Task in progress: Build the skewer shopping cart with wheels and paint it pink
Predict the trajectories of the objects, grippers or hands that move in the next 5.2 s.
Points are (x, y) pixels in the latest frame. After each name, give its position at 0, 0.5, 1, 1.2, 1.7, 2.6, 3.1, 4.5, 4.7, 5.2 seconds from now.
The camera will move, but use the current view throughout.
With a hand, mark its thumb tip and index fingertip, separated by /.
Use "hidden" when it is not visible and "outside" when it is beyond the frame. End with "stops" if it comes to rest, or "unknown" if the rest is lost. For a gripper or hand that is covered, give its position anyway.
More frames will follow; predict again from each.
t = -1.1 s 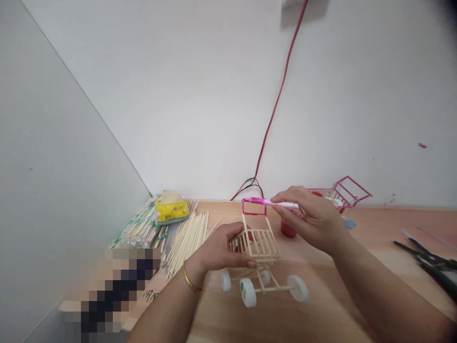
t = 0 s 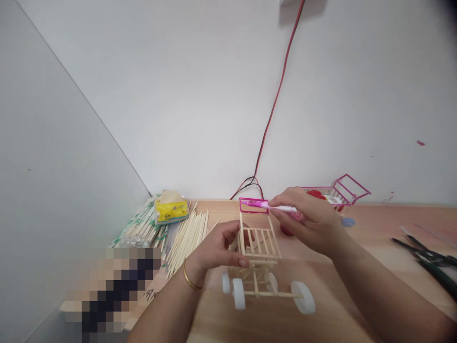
pink and white paintbrush: (270, 206) (273, 211) (272, 213) (273, 206) (273, 206) (275, 210) (275, 212) (294, 205) (304, 200) (300, 196)
left hand: (249, 271)/(250, 246) (249, 271)/(247, 244) (241, 270)/(247, 242) (240, 273)/(248, 245) (237, 274)/(245, 247) (236, 273)/(246, 243) (244, 270)/(246, 243) (243, 274)/(245, 247) (238, 274)/(242, 246) (235, 276)/(244, 247)
right hand: (273, 210)/(270, 209) (274, 215)/(270, 214) (277, 215)/(273, 216) (277, 210)/(274, 210) (278, 212)/(273, 211) (278, 214)/(276, 213) (279, 213)/(277, 213) (299, 202)/(297, 204) (306, 197)/(305, 200) (306, 195)/(304, 195)

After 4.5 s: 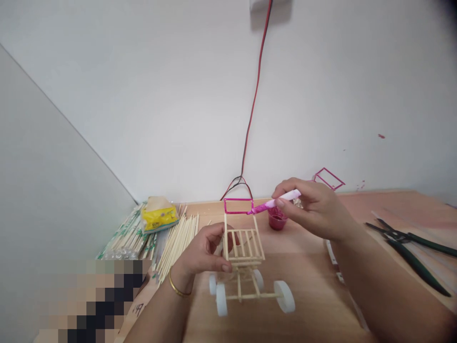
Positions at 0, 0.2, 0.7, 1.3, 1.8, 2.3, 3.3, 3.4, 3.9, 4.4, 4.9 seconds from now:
wooden skewer cart with white wheels: (243, 256) (240, 256) (239, 257) (237, 258) (225, 261) (213, 263) (242, 256) (244, 257) (248, 255) (245, 253) (250, 257)
pink and white paintbrush: (275, 202) (283, 196) (280, 193) (279, 193) (281, 191) (275, 193) (266, 209) (263, 211) (255, 213) (269, 212) (255, 215)
left hand: (231, 275)/(233, 247) (226, 275)/(230, 246) (222, 277)/(232, 247) (219, 276)/(228, 246) (192, 269)/(216, 248) (175, 235)/(209, 232) (228, 256)/(238, 240) (230, 258)/(239, 241) (238, 261)/(242, 246) (237, 259)/(240, 244) (242, 263)/(244, 248)
right hand: (278, 199)/(278, 200) (285, 193)/(285, 196) (285, 191)/(283, 192) (284, 191)/(282, 192) (287, 188)/(287, 187) (281, 194)/(280, 190) (270, 208)/(269, 211) (266, 210)/(265, 214) (259, 213)/(256, 216) (272, 212)/(269, 215) (257, 214)/(255, 218)

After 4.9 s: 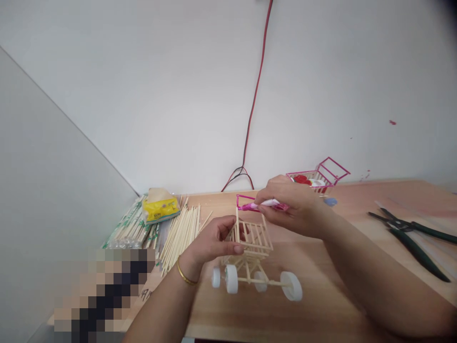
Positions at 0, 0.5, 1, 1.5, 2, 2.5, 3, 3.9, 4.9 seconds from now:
wooden skewer cart with white wheels: (253, 246) (247, 242) (249, 243) (244, 234) (242, 222) (246, 227) (244, 224) (250, 232) (253, 235)
pink and white paintbrush: (258, 205) (275, 199) (265, 202) (280, 190) (292, 186) (291, 191) (292, 191) (282, 192) (285, 196)
left hand: (245, 253)/(246, 238) (239, 248)/(242, 232) (240, 251)/(244, 234) (230, 243)/(237, 224) (237, 233)/(237, 216) (241, 238)/(242, 218) (242, 235)/(242, 213) (239, 244)/(243, 224) (247, 250)/(244, 231)
right hand: (261, 204)/(258, 208) (278, 199)/(276, 202) (267, 200)/(266, 203) (287, 190)/(282, 191) (294, 186)/(292, 187) (289, 193)/(289, 195) (292, 189)/(292, 192) (292, 191)/(288, 188) (294, 197)/(289, 193)

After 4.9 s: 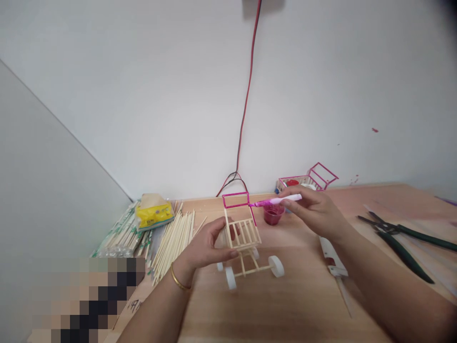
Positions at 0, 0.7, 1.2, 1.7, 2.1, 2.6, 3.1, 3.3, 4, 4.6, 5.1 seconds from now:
wooden skewer cart with white wheels: (243, 240) (243, 240) (244, 240) (242, 238) (242, 237) (241, 235) (239, 233) (237, 229) (234, 223) stops
pink and white paintbrush: (275, 201) (275, 208) (274, 209) (274, 212) (273, 213) (272, 215) (275, 215) (274, 212) (269, 213) stops
left hand: (238, 256)/(236, 236) (244, 254)/(241, 235) (246, 255)/(245, 234) (252, 255)/(249, 234) (255, 254)/(249, 237) (253, 252)/(247, 235) (246, 250)/(244, 232) (243, 246)/(239, 230) (242, 240)/(237, 230) stops
right hand: (283, 201)/(279, 198) (281, 208)/(276, 207) (281, 213)/(274, 211) (279, 215)/(274, 215) (278, 217)/(273, 216) (278, 219)/(271, 219) (280, 216)/(277, 215) (280, 213)/(276, 212) (274, 217)/(270, 214) (275, 215)/(271, 214) (272, 218)/(269, 218)

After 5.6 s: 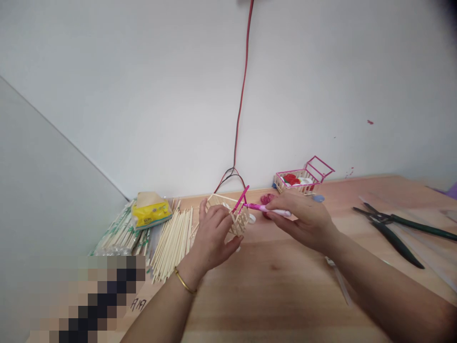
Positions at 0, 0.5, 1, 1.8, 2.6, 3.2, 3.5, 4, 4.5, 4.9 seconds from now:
pink and white paintbrush: (267, 210) (264, 215) (264, 216) (265, 220) (259, 227) (267, 221) (264, 222) (268, 213) stops
left hand: (239, 234)/(236, 226) (240, 234)/(239, 223) (240, 233)/(237, 225) (241, 233)/(236, 226) (241, 233)/(236, 227) (240, 233)/(236, 229) (239, 232)/(240, 221) (237, 231)/(241, 211) (239, 233)/(243, 215) (241, 234)/(243, 219)
right hand: (270, 212)/(266, 212) (267, 221)/(262, 221) (267, 221)/(263, 222) (267, 224)/(264, 224) (263, 236)/(260, 237) (268, 226)/(266, 226) (266, 229)/(263, 229) (269, 217)/(266, 216) stops

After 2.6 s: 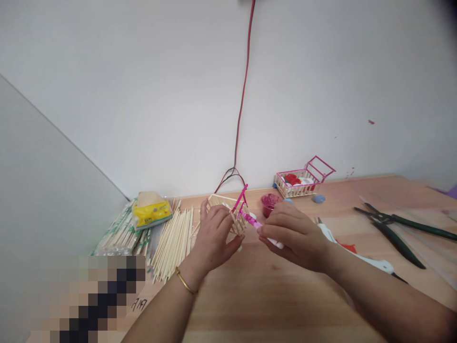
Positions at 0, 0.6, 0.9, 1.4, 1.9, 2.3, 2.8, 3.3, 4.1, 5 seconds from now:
wooden skewer cart with white wheels: (230, 217) (230, 217) (227, 216) (228, 216) (230, 217) (232, 219) (230, 218) (230, 213) (226, 212) (249, 239)
pink and white paintbrush: (260, 228) (268, 221) (264, 223) (269, 213) (269, 212) (269, 215) (266, 214) (268, 206) (271, 195) (271, 202)
left hand: (241, 233)/(236, 227) (241, 234)/(236, 229) (239, 232)/(241, 221) (238, 231)/(241, 212) (239, 233)/(243, 215) (241, 235)/(243, 219) (238, 233)/(241, 214) (222, 227)/(224, 202) (235, 220)/(213, 200) (229, 228)/(237, 214)
right hand: (263, 236)/(261, 237) (269, 227)/(267, 227) (267, 230)/(264, 230) (270, 217)/(267, 217) stops

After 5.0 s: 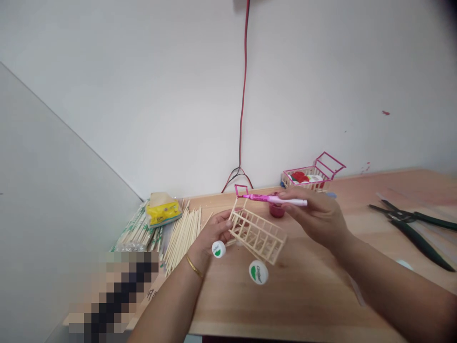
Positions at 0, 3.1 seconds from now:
pink and white paintbrush: (273, 199) (295, 174)
right hand: (281, 204)/(277, 199) (300, 173)/(298, 173)

